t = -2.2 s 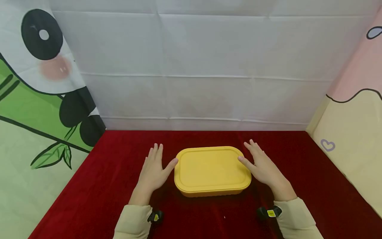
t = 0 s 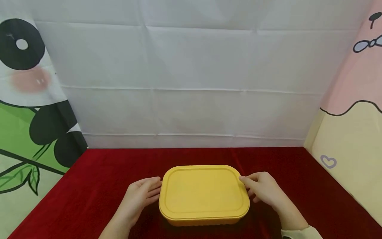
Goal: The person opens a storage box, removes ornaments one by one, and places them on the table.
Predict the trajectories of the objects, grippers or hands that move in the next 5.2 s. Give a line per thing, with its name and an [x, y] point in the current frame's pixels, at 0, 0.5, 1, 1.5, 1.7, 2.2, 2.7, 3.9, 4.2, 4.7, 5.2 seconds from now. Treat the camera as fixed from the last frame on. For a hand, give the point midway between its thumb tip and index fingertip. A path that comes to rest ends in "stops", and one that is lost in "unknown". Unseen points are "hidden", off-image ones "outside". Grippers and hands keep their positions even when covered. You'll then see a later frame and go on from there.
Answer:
yellow plastic box lid: [204, 192] [204, 192] [203, 192] [204, 191] [203, 191] [197, 187] [189, 185] [162, 190] [156, 194] [144, 196] [135, 195]
left hand: [155, 177] [157, 176] [157, 174] [156, 174] [155, 173] [149, 169] [139, 165] [109, 175] [102, 181] [93, 184] [87, 182]
right hand: [234, 181] [234, 179] [233, 176] [234, 174] [233, 174] [228, 174] [221, 174] [195, 178] [191, 182] [179, 186] [172, 186]

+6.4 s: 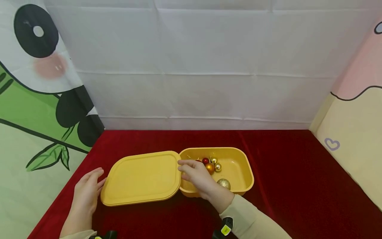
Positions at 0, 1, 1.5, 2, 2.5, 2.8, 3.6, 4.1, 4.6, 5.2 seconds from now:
yellow plastic box lid: [142, 178] [124, 185] [126, 187] stops
right hand: [173, 164] [144, 172] [143, 179] [163, 166] [204, 154] [216, 151] [217, 162] [214, 171] [213, 178] [214, 177]

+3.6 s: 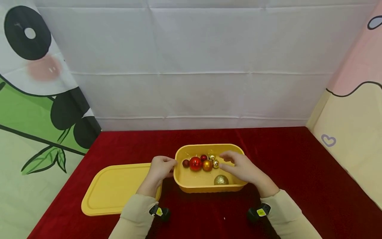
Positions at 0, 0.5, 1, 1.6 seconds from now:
right hand: [214, 160] [212, 170] [211, 177] [211, 176]

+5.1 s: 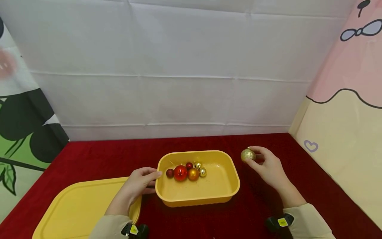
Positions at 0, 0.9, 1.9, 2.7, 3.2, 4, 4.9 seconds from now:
large gold glitter ball ornament: [248, 156] [255, 160] [260, 163] [263, 168] stops
right hand: [241, 153] [248, 158] [253, 159] [255, 164] [255, 163] [247, 157] [212, 163]

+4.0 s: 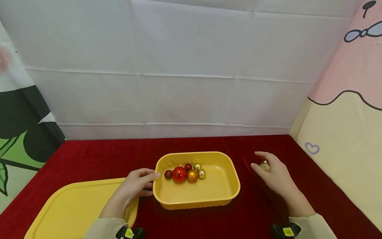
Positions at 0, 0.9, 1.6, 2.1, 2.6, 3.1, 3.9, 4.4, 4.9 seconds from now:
orange-gold ball ornament: [192, 176] [192, 176] [192, 176] [192, 176] [192, 176] [193, 176] [195, 178] [197, 176] [204, 173]
right hand: [248, 158] [211, 165] [194, 167] [188, 171] [187, 176] [186, 176] [187, 177] [189, 175] [197, 173]

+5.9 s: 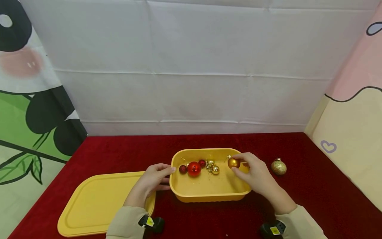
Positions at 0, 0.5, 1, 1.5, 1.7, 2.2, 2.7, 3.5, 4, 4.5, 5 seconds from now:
orange-gold ball ornament: [233, 163] [242, 159] [250, 154] [262, 151] [266, 151] [271, 154] [272, 155] [268, 158] [268, 160] [267, 159] [265, 147]
right hand: [228, 163] [236, 159] [245, 154] [256, 149] [260, 149] [265, 152] [266, 153] [261, 156] [261, 158] [258, 157] [242, 156]

